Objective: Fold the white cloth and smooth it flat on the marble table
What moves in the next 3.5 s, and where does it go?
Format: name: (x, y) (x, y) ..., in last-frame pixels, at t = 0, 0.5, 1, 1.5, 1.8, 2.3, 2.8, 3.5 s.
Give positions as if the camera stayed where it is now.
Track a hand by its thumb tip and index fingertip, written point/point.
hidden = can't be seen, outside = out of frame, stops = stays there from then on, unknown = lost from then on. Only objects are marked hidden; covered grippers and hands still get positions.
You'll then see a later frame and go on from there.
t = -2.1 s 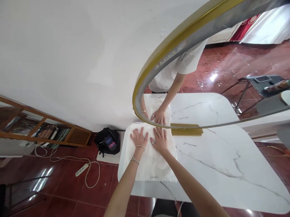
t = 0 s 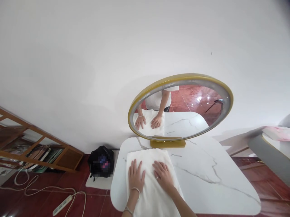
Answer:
white cloth: (150, 187) (182, 186) (188, 180) (209, 106) (202, 107) (200, 101) (168, 102) (164, 143)
left hand: (142, 170)/(141, 161) (166, 168)/(165, 161) (169, 149)/(170, 150) (222, 91)/(228, 81) (228, 90)/(227, 85) (206, 80)/(204, 74) (130, 107)/(131, 106) (146, 144)/(145, 141)
right hand: (156, 171)/(153, 165) (192, 169)/(191, 164) (206, 157)/(205, 157) (226, 108)/(241, 106) (224, 104)/(220, 104) (223, 92)/(220, 90) (151, 95)/(142, 89) unknown

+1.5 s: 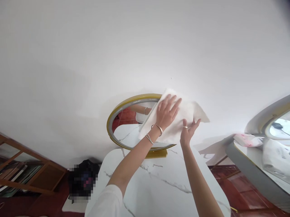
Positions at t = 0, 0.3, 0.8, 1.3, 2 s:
white cloth: (174, 119) (171, 120) (165, 115) (140, 116) (146, 154)
left hand: (177, 108)/(180, 101) (183, 107)/(183, 103) (164, 100)/(164, 95) (108, 121)/(110, 119) (128, 156)/(128, 153)
right hand: (188, 121)/(201, 119) (187, 118)/(188, 117) (181, 108)/(181, 107) (125, 111)/(117, 106) unknown

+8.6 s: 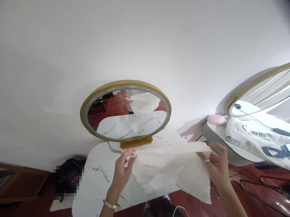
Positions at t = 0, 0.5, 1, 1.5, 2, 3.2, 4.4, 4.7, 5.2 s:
white cloth: (173, 170) (172, 164) (168, 165) (167, 154) (172, 153) (171, 153) (170, 167) (156, 170) (135, 176)
left hand: (133, 156)/(134, 157) (146, 144)/(147, 141) (156, 148)/(153, 140) (157, 139)/(154, 135) (167, 139)/(165, 132) (175, 162)/(172, 151) (154, 155)/(151, 147) unknown
right hand: (200, 153)/(209, 145) (179, 141)/(177, 137) (163, 148)/(163, 142) (159, 139)/(157, 134) (167, 136)/(168, 130) (172, 146)/(170, 139) (170, 156)/(170, 146) (156, 156)/(155, 147) (136, 158)/(138, 148)

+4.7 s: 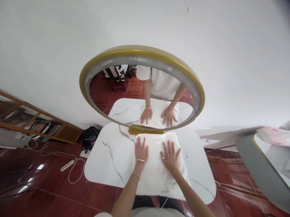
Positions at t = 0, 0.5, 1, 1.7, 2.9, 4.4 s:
white cloth: (159, 166) (136, 162) (125, 160) (125, 161) (109, 166) (133, 170)
right hand: (163, 152)/(164, 143) (141, 146)/(145, 137) (130, 147)/(135, 138) (129, 146)/(131, 137) (101, 173)/(103, 156) (148, 148)/(147, 148)

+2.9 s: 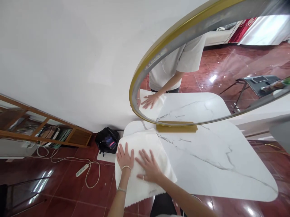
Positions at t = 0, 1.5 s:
white cloth: (143, 168) (172, 170)
left hand: (131, 150)/(126, 144) (150, 144)/(150, 143)
right hand: (137, 176)/(135, 158) (183, 144)/(180, 144)

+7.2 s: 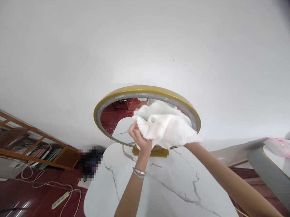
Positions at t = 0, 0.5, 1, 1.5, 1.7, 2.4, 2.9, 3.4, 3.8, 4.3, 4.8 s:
white cloth: (168, 130) (161, 148) (165, 164) (160, 160) (157, 164) (155, 181) (156, 183) (164, 181) (179, 199) outside (190, 203)
left hand: (147, 129)/(145, 129) (141, 145)/(140, 139) (145, 169)/(148, 165) (143, 163)/(145, 160) (146, 172)/(146, 167) (173, 191)/(172, 189) (176, 194)/(175, 194) (151, 194)/(155, 188) (137, 183)/(138, 177) (159, 166)/(160, 162) (163, 166)/(165, 163)

